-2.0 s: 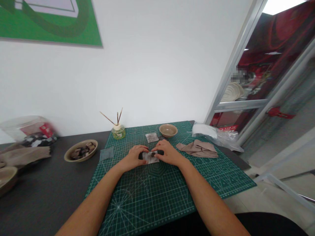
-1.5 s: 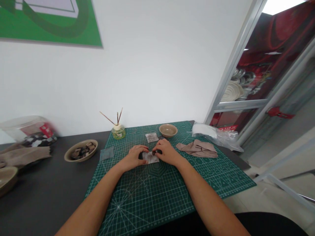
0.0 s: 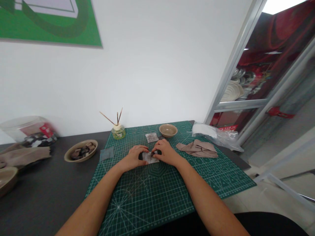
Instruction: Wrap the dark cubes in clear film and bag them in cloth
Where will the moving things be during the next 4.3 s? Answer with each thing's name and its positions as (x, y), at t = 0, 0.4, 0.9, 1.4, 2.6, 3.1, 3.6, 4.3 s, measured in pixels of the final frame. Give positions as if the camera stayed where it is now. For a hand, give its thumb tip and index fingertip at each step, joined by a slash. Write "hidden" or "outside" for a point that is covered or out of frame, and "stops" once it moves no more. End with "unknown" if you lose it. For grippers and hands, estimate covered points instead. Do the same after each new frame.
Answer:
right hand: (154, 157)/(152, 154) (155, 151)/(155, 153) (154, 159)/(152, 156) (152, 157)/(152, 154) (154, 159)/(150, 156) (160, 153)/(150, 153) (154, 155)/(149, 154) (154, 155)/(152, 153)

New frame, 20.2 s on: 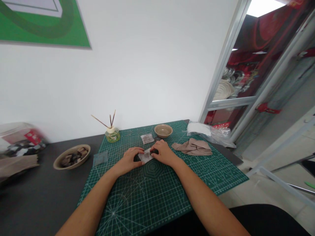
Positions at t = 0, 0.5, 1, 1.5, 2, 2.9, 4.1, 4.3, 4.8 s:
smudged clear plastic square: (146, 156) (144, 157) (146, 157) (146, 157) (145, 155) (153, 144) stops
left hand: (142, 163)/(144, 155) (142, 162)/(145, 153) (142, 163)/(145, 153) (142, 163)/(145, 153) (141, 159)/(143, 150) (133, 150)/(127, 144) (106, 152)/(107, 151) (105, 153)/(105, 150) (139, 153)/(146, 143)
right hand: (151, 155)/(149, 153) (149, 158)/(146, 156) (150, 153)/(150, 151) (150, 156)/(149, 155) (151, 152)/(149, 151) (153, 149)/(152, 148) (151, 153)/(150, 152) stops

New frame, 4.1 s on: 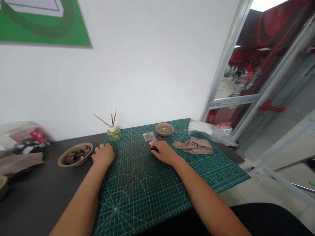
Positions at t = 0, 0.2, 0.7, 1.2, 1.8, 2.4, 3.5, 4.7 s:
small dark cube: (152, 149) (152, 149) (153, 149) (153, 148) (148, 153) (148, 158) (150, 157) (145, 157)
left hand: (108, 150)/(109, 149) (106, 151)/(106, 148) (140, 152)/(147, 142) (145, 164)/(145, 153) (145, 158)/(147, 155) (144, 163)/(147, 155) stops
right hand: (152, 152)/(151, 150) (152, 151)/(151, 150) (153, 150)/(151, 149) (153, 148)/(152, 147) (150, 155)/(148, 153) (149, 158)/(148, 158) (149, 158)/(148, 156) (146, 159)/(144, 157)

